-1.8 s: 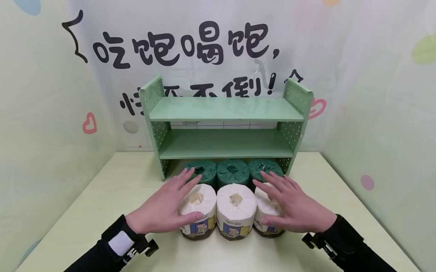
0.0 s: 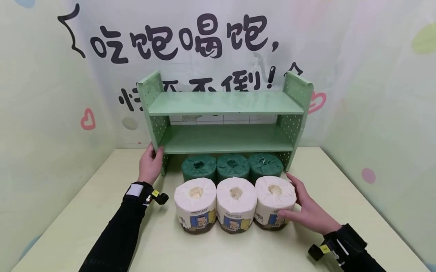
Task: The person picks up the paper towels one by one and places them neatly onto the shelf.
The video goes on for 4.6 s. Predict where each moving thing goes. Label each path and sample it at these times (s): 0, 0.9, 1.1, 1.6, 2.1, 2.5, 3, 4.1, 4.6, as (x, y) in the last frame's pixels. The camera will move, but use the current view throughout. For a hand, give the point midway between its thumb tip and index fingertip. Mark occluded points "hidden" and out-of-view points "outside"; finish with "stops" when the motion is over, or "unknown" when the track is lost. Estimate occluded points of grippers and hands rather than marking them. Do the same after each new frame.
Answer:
white wrapped paper roll: (274, 202) (273, 205) (275, 206) (275, 206) (276, 205) (282, 201) (295, 177) (277, 141) (272, 137)
right hand: (276, 192) (273, 201) (273, 201) (272, 201) (274, 200) (282, 194) (294, 173) (276, 134) (272, 132)

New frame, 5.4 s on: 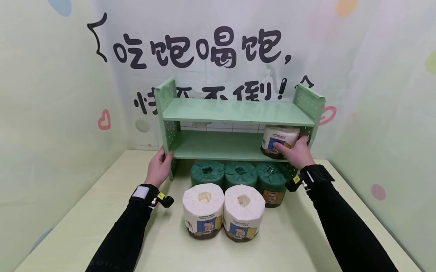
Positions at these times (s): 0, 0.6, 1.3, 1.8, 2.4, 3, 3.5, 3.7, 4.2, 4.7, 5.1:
right hand: (282, 139) (281, 137) (282, 141) (283, 151) (272, 175) (250, 196) (241, 206) stops

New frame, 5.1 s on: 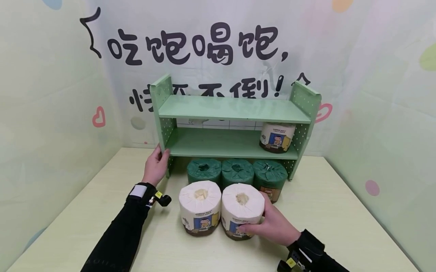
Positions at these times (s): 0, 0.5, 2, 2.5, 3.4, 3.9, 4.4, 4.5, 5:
white wrapped paper roll: (243, 212) (244, 210) (247, 209) (249, 207) (250, 170) (248, 147) (247, 144) (246, 143) (241, 139)
right hand: (239, 207) (240, 206) (245, 201) (247, 199) (248, 164) (245, 141) (246, 140) (245, 140) (244, 136)

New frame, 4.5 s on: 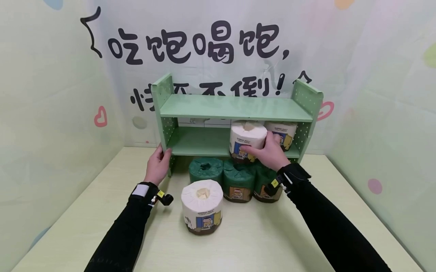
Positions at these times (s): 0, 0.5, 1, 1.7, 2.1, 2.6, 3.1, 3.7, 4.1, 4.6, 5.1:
white wrapped paper roll: (247, 142) (243, 138) stops
right hand: (246, 139) (245, 135) (242, 130) (245, 133) (249, 140) (233, 166) (213, 193) (207, 202) (205, 204) (205, 203) (204, 206)

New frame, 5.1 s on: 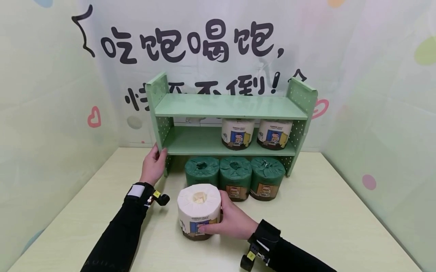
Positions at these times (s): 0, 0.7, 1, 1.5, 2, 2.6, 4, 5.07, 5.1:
white wrapped paper roll: (200, 212) (200, 213) (200, 213) (202, 208) (202, 195) (198, 169) (198, 141) (194, 134) (194, 134)
right hand: (201, 206) (201, 207) (201, 206) (203, 201) (202, 189) (198, 162) (200, 137) (197, 131) (197, 131)

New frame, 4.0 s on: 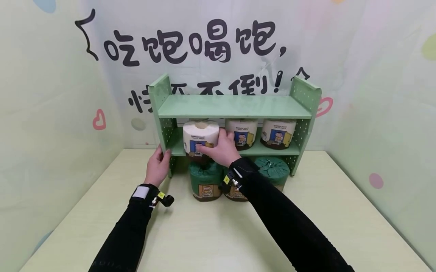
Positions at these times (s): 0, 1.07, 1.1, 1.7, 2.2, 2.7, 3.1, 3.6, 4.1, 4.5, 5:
white wrapped paper roll: (201, 141) (197, 135) stops
left hand: (162, 144) (162, 144) (162, 144) (163, 144) (163, 144) (163, 145) (161, 143) (172, 148) (187, 156) (190, 161) (195, 174)
right hand: (203, 138) (200, 132) (200, 132) (202, 132) (203, 133) (208, 137) (217, 139) (251, 134) (292, 125) (303, 130) (290, 144)

